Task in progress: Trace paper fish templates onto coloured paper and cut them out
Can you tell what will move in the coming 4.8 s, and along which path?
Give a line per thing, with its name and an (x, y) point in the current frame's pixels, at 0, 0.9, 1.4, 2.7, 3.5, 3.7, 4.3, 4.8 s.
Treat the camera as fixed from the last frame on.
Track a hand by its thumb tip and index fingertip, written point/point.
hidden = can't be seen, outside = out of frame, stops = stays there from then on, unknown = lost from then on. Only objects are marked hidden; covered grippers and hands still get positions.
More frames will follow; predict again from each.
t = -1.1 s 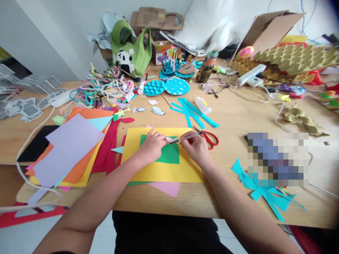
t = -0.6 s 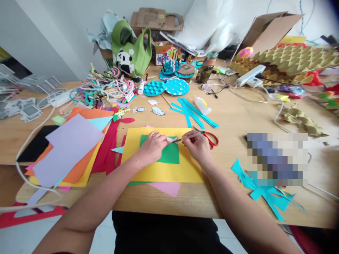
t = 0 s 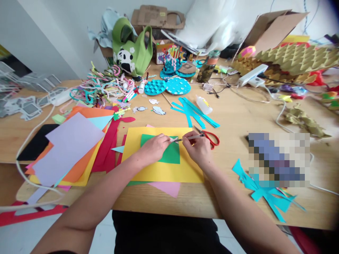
pen: (189, 138) (192, 139) (193, 139) (196, 139) (202, 133) (205, 132) stops
left hand: (167, 144)/(174, 143) (171, 145)/(176, 143) (173, 146)/(177, 143) (174, 146)/(176, 143) (166, 149)/(173, 143) (166, 148)/(173, 143) (160, 148)/(170, 141) (158, 146)/(171, 139)
right hand: (184, 138)/(184, 141) (188, 140)/(188, 143) (189, 140)/(189, 144) (191, 138)/(191, 141) (195, 136)/(191, 127) (197, 136)/(195, 126) (200, 135)/(196, 127) (201, 134)/(197, 127)

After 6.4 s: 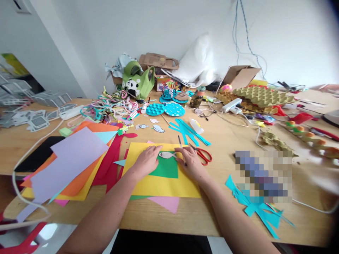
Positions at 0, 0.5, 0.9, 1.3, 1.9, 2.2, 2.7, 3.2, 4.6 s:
pale paper fish template: (167, 155) (167, 155) (167, 155) (167, 155) (167, 155) (167, 156) (168, 157) (169, 156) (153, 121)
left hand: (155, 158)/(162, 148) (155, 158)/(162, 147) (155, 159)/(162, 145) (155, 159)/(163, 146) (158, 157)/(163, 145) (161, 156)/(163, 145) (159, 159)/(163, 146) (162, 156)/(164, 146) (162, 158)/(166, 150)
right hand: (178, 157)/(174, 151) (177, 158)/(173, 151) (177, 158)/(173, 151) (177, 158)/(173, 151) (178, 157)/(174, 151) (178, 157)/(174, 151) (177, 157)/(174, 151) (178, 157)/(174, 152) (154, 127)/(151, 125)

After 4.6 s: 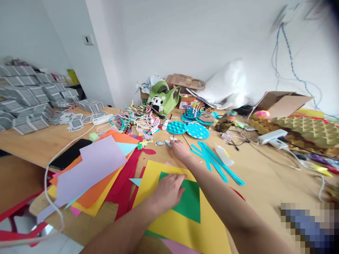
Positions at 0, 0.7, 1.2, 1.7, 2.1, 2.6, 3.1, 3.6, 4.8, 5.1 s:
small green paper sheet: (180, 197) (180, 197) (180, 197) (180, 197) (180, 197) (179, 195) (185, 188) (185, 187) (191, 184) (191, 184)
pen: hidden (200, 148) (207, 163) (216, 186) (215, 193) (216, 197) (228, 197) (229, 197) (235, 199) (235, 199)
pale paper fish template: (174, 140) (193, 162) (187, 151) stops
left hand: (181, 188)/(187, 179) (181, 187)/(186, 177) (180, 186)/(186, 176) (172, 180)/(176, 168) (168, 194)/(176, 179) (168, 184)/(173, 167) (171, 179)/(166, 159) (174, 179)/(168, 160) (180, 188)/(177, 180) (180, 188)/(177, 180)
right hand: (174, 146)/(171, 144) (196, 156)/(194, 152) (190, 153)/(188, 150) (205, 191)/(206, 189) (201, 196)/(204, 195) (200, 199)/(204, 194) (209, 196)/(216, 193) (211, 195)/(217, 193) (214, 195)/(220, 192) (215, 195)/(221, 191)

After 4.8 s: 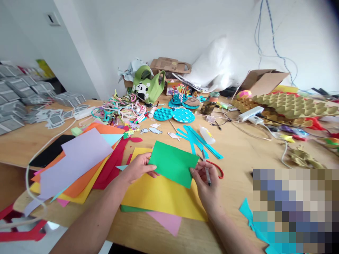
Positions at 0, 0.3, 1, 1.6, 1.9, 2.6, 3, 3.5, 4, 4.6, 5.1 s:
small green paper sheet: (173, 164) (173, 164) (173, 159) (145, 144) (145, 145) (155, 152) (155, 153) (155, 151) (158, 153) stops
pen: (206, 169) (206, 168) (208, 168) (179, 175) (168, 182) stops
red-handled scissors: (214, 167) (214, 167) (214, 167) (214, 167) (214, 167) (206, 164) (198, 176) (185, 192) (186, 192) stops
left hand: (161, 167)/(160, 162) (161, 168)/(160, 162) (157, 162)/(159, 157) (141, 146)/(138, 138) (143, 146)/(139, 138) (153, 155)/(150, 145) (153, 154)/(152, 147) (152, 153)/(152, 147) (154, 155)/(154, 147) stops
right hand: (192, 169)/(198, 166) (192, 169)/(198, 166) (193, 170)/(199, 166) (181, 182)/(171, 173) (184, 181)/(171, 169) (205, 166)/(202, 162) (198, 175)/(190, 175) (176, 192)/(182, 196) (176, 189)/(181, 195) (176, 189)/(182, 196) (175, 188)/(185, 196)

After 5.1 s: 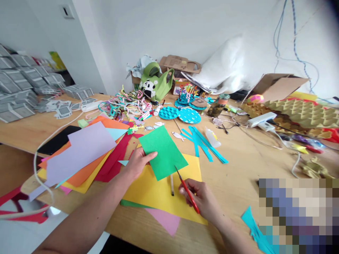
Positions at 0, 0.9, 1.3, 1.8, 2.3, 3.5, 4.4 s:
small green paper sheet: (163, 152) (165, 153) (165, 153) (167, 156) stops
left hand: (159, 153)/(160, 147) (165, 161)/(165, 150) (166, 161)/(166, 151) (167, 163)/(167, 152) (167, 164)/(167, 152) (168, 165)/(168, 155) (168, 166)/(169, 156)

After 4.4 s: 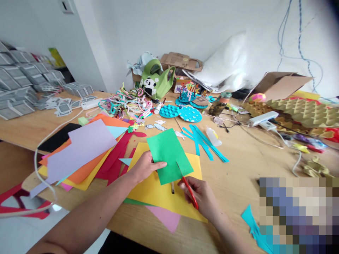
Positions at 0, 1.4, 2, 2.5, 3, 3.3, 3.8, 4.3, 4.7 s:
small green paper sheet: (169, 157) (170, 159) (171, 160) (171, 161) (172, 163) (173, 164) (174, 165) (175, 165) (160, 149)
red-handled scissors: (188, 186) (188, 186) (187, 186) (188, 185) (188, 185) (188, 185) (188, 185) (189, 183) (189, 194)
left hand: (169, 164)/(170, 154) (171, 167)/(172, 157) (170, 169)/(173, 157) (171, 169)/(174, 158) (172, 171)/(175, 161) (174, 173)/(176, 162) (175, 175)/(177, 166) (176, 175)/(178, 166) (157, 153)/(158, 148)
right hand: (177, 183)/(184, 193) (177, 184)/(183, 193) (174, 196)/(186, 194) (172, 192)/(184, 193) (173, 190)/(184, 193) (175, 190)/(184, 193) (179, 191)/(186, 193) (178, 187)/(187, 191) (178, 200)/(182, 200)

